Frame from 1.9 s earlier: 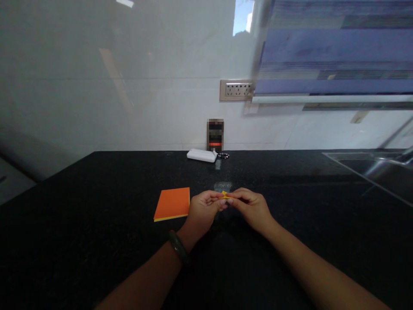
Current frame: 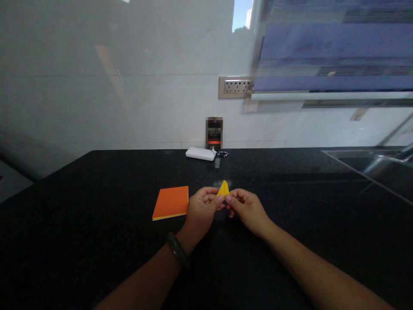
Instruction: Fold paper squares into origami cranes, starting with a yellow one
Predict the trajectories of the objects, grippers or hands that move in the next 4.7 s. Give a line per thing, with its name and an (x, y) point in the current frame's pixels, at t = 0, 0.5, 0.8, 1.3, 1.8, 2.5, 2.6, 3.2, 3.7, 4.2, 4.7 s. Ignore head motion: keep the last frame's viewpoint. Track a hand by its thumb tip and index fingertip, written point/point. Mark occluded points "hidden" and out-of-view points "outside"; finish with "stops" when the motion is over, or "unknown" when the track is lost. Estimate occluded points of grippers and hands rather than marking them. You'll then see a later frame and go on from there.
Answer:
yellow origami paper: (223, 190) (223, 190) (223, 191) (226, 192) (224, 191) (227, 201) (227, 202) (225, 199) (225, 203) (225, 208) (227, 209)
left hand: (225, 196)/(219, 193) (222, 195)/(226, 204) (225, 198)/(226, 206) (226, 199)/(227, 211) (224, 197)/(225, 207) (222, 196)/(224, 191) (223, 194)/(224, 202) (227, 201)/(224, 196) (228, 201)/(224, 196) (226, 202)/(223, 197) (227, 198)/(227, 202)
right hand: (225, 196)/(227, 203) (227, 194)/(228, 201) (226, 194)/(228, 202) (225, 198)/(229, 205) (226, 198)/(230, 206) (229, 195)/(230, 191) (228, 196)/(228, 191) (229, 193)/(227, 196) (226, 199)/(226, 196) (227, 202)/(227, 198) (231, 201)/(228, 202)

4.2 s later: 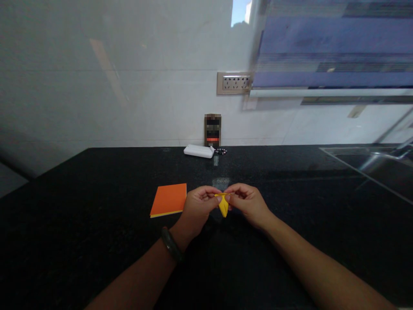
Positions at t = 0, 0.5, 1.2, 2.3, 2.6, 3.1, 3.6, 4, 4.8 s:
yellow origami paper: (223, 204) (225, 205) (223, 206) (222, 195) (218, 197) (222, 189) stops
left hand: (224, 198)/(221, 193) (225, 194)/(225, 199) (224, 198)/(224, 201) (218, 190)/(217, 189) (222, 191)/(217, 187) (224, 196)/(224, 189) stops
right hand: (225, 198)/(225, 194) (229, 197)/(226, 198) (224, 197)/(225, 200) (229, 191)/(229, 186) (222, 200)/(221, 195) (223, 196)/(225, 187) (224, 193)/(223, 187) (228, 189)/(223, 186) (228, 191)/(228, 190)

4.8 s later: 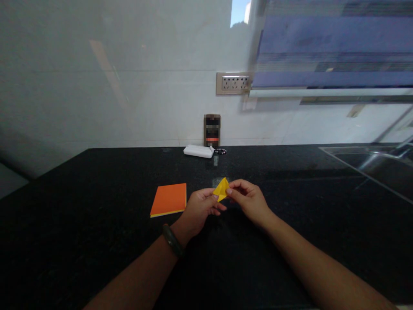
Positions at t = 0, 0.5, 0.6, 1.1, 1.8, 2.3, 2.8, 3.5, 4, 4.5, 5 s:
yellow origami paper: (221, 189) (221, 190) (218, 195) (219, 199) (218, 198) (217, 200) (212, 194) (218, 197) (223, 197) (224, 203) (227, 201)
left hand: (222, 195)/(226, 194) (217, 192)/(223, 190) (217, 190)/(223, 191) (223, 193)/(228, 194) (221, 196)/(226, 192) (221, 192)/(227, 190) (213, 186)/(215, 184) (221, 195)/(221, 186) (217, 186)/(225, 190) (225, 194)/(229, 202) (227, 195)/(231, 202)
right hand: (228, 190)/(228, 189) (225, 196)/(222, 197) (225, 199)/(221, 201) (225, 201)/(220, 203) (223, 204)/(215, 204) (223, 207)/(214, 207) (218, 213)/(219, 215) (219, 198)/(225, 198) (227, 192)/(224, 196) (226, 193)/(225, 199) (229, 190)/(229, 198)

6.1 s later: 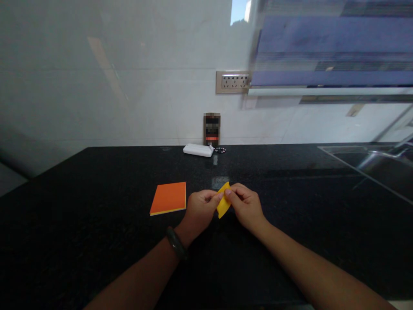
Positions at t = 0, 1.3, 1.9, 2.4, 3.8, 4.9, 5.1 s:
left hand: (223, 194)/(224, 200) (225, 198)/(228, 191) (215, 185)/(225, 187) (225, 194)/(227, 203) (224, 199)/(221, 207) (220, 195)/(222, 202) (221, 197)/(220, 204)
right hand: (227, 190)/(224, 198) (232, 186)/(231, 191) (232, 187)/(230, 191) (229, 189)/(228, 194) (232, 187)/(231, 192) (224, 195)/(226, 203) (224, 196)/(225, 205)

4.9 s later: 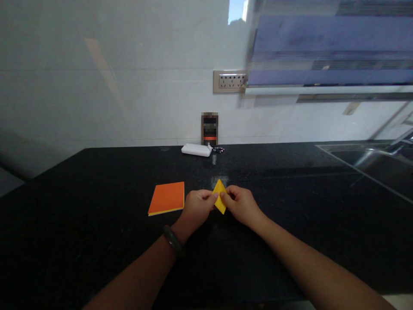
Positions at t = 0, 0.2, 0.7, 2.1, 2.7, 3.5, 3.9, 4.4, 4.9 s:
yellow origami paper: (219, 196) (220, 199) (215, 193) (217, 196) (218, 201) (212, 195) (213, 195) (213, 195) (215, 183)
left hand: (218, 194)/(220, 201) (219, 196)/(218, 203) (216, 191)/(216, 195) (217, 192)/(219, 198) (219, 190)/(217, 196) (212, 185)/(209, 192) (214, 186)/(211, 193) (202, 178)/(211, 189) (197, 176)/(213, 186)
right hand: (222, 193)/(224, 202) (223, 195)/(223, 204) (222, 185)/(222, 192) (218, 191)/(218, 196) (218, 194)/(223, 201) (225, 203)/(225, 206) (214, 197)/(220, 206) (218, 199)/(223, 210) (224, 188)/(220, 188)

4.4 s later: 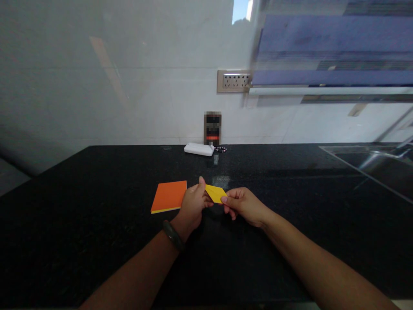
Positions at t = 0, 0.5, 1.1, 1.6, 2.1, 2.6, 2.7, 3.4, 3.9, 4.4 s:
yellow origami paper: (216, 194) (218, 182) (220, 193) (221, 193) (223, 192) (221, 191) (221, 191) (221, 189) (220, 186) (224, 190)
left hand: (205, 177)/(214, 188) (200, 175)/(216, 186) (227, 196)/(229, 195) (227, 198)/(229, 191) (226, 198)/(229, 194) (221, 188)/(227, 190) (220, 187)/(227, 189) (226, 197)/(227, 191) (222, 191)/(227, 188) (225, 192)/(229, 191)
right hand: (220, 198)/(226, 209) (227, 187)/(223, 187) (225, 192)/(224, 186) (226, 190)/(223, 186) (231, 187)/(230, 185) (229, 188)/(229, 187) (229, 188)/(229, 187) (225, 197)/(217, 196) (224, 196)/(215, 190) (225, 191)/(221, 196)

